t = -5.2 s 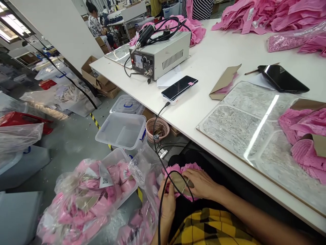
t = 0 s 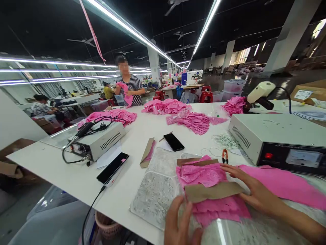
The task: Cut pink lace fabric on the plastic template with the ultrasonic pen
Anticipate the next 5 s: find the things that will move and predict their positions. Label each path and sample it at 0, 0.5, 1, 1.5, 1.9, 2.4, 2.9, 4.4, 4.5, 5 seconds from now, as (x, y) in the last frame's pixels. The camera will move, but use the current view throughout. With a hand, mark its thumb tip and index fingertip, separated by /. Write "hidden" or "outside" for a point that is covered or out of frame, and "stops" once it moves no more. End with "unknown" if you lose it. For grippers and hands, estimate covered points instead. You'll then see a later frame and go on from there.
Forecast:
pink lace fabric stack: (222, 210) (222, 210) (222, 210) (213, 210) (212, 213) (226, 211) (209, 181) (215, 172) (217, 172) (217, 188)
pink lace fabric stack: (201, 175) (201, 170) (190, 172) (170, 178) (157, 167) stops
brown cardboard strip: (214, 191) (208, 185) (193, 185) (166, 174) (160, 174) stops
folded cardboard strip with pink fabric pieces: (197, 162) (194, 159) (189, 174) (160, 168) (153, 162) stops
red-handled thread snips: (225, 157) (225, 157) (225, 157) (225, 157) (225, 157) (225, 157) (225, 157) (258, 189) (260, 193) (234, 180)
right hand: (232, 190)/(220, 170) (217, 176)/(209, 150) (210, 176)/(200, 160) (230, 214)/(216, 201) (228, 208)/(220, 207) (221, 185)/(214, 184) (209, 184)/(200, 172) (243, 169)/(245, 177) (242, 183)/(246, 189) (222, 179)/(226, 184)

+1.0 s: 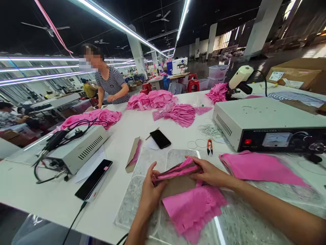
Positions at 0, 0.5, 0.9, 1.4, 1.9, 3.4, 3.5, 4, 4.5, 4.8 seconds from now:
pink lace fabric stack: (194, 209) (193, 219) (192, 223) (204, 221) (187, 188) (196, 172) (197, 172) (198, 191) (194, 191) (199, 190)
pink lace fabric stack: (176, 171) (157, 180) (138, 174) stops
brown cardboard strip: (178, 185) (150, 179) (144, 180) stops
folded cardboard strip with pink fabric pieces: (174, 174) (145, 173) (137, 167) stops
red-handled thread snips: (210, 147) (210, 147) (210, 147) (210, 147) (210, 147) (237, 179) (239, 182) (216, 173) (209, 169) (210, 167)
left hand: (166, 179)/(157, 162) (142, 181)/(140, 177) (162, 199)/(155, 184) (196, 197)/(195, 198) (177, 169)/(174, 171) (206, 182)/(206, 186) (204, 179)/(206, 185) (198, 172)/(201, 177) (192, 171)/(195, 178) (195, 174)/(190, 180)
right hand: (194, 173)/(184, 156) (213, 209)/(200, 198) (211, 203)/(204, 203) (203, 182)/(197, 182) (193, 183)/(184, 171) (223, 162)/(226, 168) (223, 175)/(227, 180) (205, 174)/(210, 178) (201, 173)/(210, 177) (202, 170)/(205, 173)

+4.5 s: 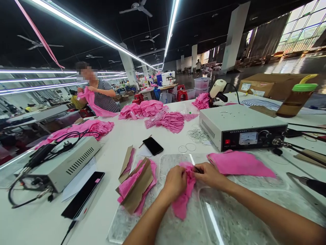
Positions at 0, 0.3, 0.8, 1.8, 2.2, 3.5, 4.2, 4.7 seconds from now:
pink lace fabric stack: (184, 189) (186, 188) (186, 190) (186, 191) (186, 190) (186, 191) (190, 190) (193, 184)
red-handled thread snips: (199, 170) (199, 168) (207, 179) (203, 185) (202, 184) (202, 184) (201, 170) (216, 186)
left hand: (184, 174)/(187, 180) (187, 175)/(182, 182) (188, 177)/(186, 184) (188, 179)/(188, 187) (189, 179)/(188, 188) (191, 180)/(188, 189) (192, 178)/(191, 185) (197, 221)/(196, 205)
right hand: (192, 174)/(200, 177) (193, 172)/(196, 174) (197, 175)/(197, 175) (196, 175)/(199, 190) (196, 181)/(199, 190) (197, 181)/(199, 187) (198, 175)/(194, 172) (209, 188)/(210, 190)

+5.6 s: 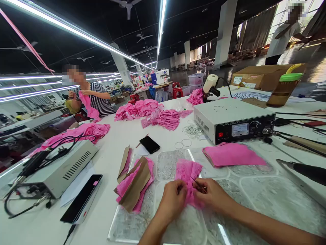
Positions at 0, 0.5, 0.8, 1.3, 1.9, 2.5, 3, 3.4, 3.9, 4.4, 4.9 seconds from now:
red-handled thread snips: (201, 186) (200, 176) (196, 169) (206, 195) (202, 193) (202, 192) (202, 193) (206, 192) (186, 172) (197, 166) (195, 168)
left hand: (186, 190)/(189, 196) (186, 187)/(184, 195) (190, 186)/(187, 190) (188, 185)/(186, 188) (189, 185)/(188, 188) (189, 186)/(189, 188) (190, 185)/(190, 189) (190, 186)/(188, 189) (190, 198)/(191, 199) (203, 196)/(202, 195) (189, 197)/(187, 200)
right hand: (194, 193)/(201, 194) (193, 183)/(195, 185) (188, 179)/(190, 176) (195, 185)/(197, 197) (194, 188)/(194, 199) (195, 188)/(195, 198) (197, 191)/(196, 198) (198, 185)/(200, 195) (193, 176)/(174, 174) (200, 171)/(183, 161) (196, 172)/(193, 173)

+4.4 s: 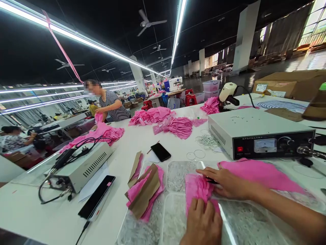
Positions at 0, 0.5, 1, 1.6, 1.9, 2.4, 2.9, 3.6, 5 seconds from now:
pink lace fabric stack: (199, 191) (199, 189) (193, 177) (187, 180) stops
pink lace fabric stack: (139, 187) (139, 187) (139, 187) (147, 182) (147, 192) (150, 199) (158, 193) (184, 183) (206, 214)
brown cardboard strip: (145, 193) (145, 193) (145, 193) (152, 187) (166, 206) (126, 180) (117, 188) stops
folded cardboard strip with pink fabric pieces: (140, 180) (140, 180) (140, 180) (140, 180) (139, 183) (142, 184) (148, 189) stops
red-handled thread snips: (211, 180) (209, 183) (206, 164) (197, 168) (160, 170) (152, 176) (166, 173) (201, 178) (196, 185)
left hand: (218, 216)/(217, 215) (202, 215)/(200, 218) (175, 183)/(181, 176) (142, 191)/(144, 182) (149, 209)/(155, 202) (120, 189)/(122, 182) (154, 192)/(154, 182) (171, 198)/(178, 193) (175, 193)/(188, 197)
right hand: (216, 187)/(196, 173) (211, 188)/(207, 188) (204, 167)/(204, 169) (191, 171)/(186, 172) (154, 174)/(156, 177) (154, 180)/(151, 181) (158, 182)/(164, 183) (198, 184)/(200, 188) (193, 191)/(198, 190)

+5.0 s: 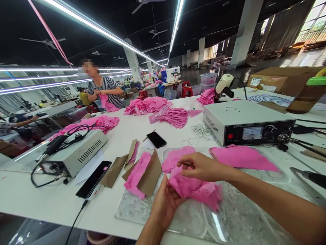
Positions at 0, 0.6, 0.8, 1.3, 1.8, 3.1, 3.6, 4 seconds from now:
pink lace fabric stack: (196, 189) (188, 189) (193, 191) (191, 191) (193, 191) (193, 190) (194, 195) (195, 194)
red-handled thread snips: (190, 165) (217, 193) (219, 185) (215, 183) (218, 191) (223, 183) (206, 193) (205, 189)
left hand: (170, 174)/(181, 177) (175, 195)/(169, 180) (171, 204)/(172, 189) (201, 210)/(199, 205) (180, 196)/(181, 188) (188, 197)/(192, 203) (192, 197)/(196, 202) (191, 196)/(193, 199)
right hand: (186, 170)/(191, 170) (212, 192)/(211, 197) (212, 188)/(219, 194) (205, 186)/(207, 193) (212, 202)/(207, 197) (210, 186)/(216, 194) (200, 198)/(205, 200) (199, 193)/(205, 197)

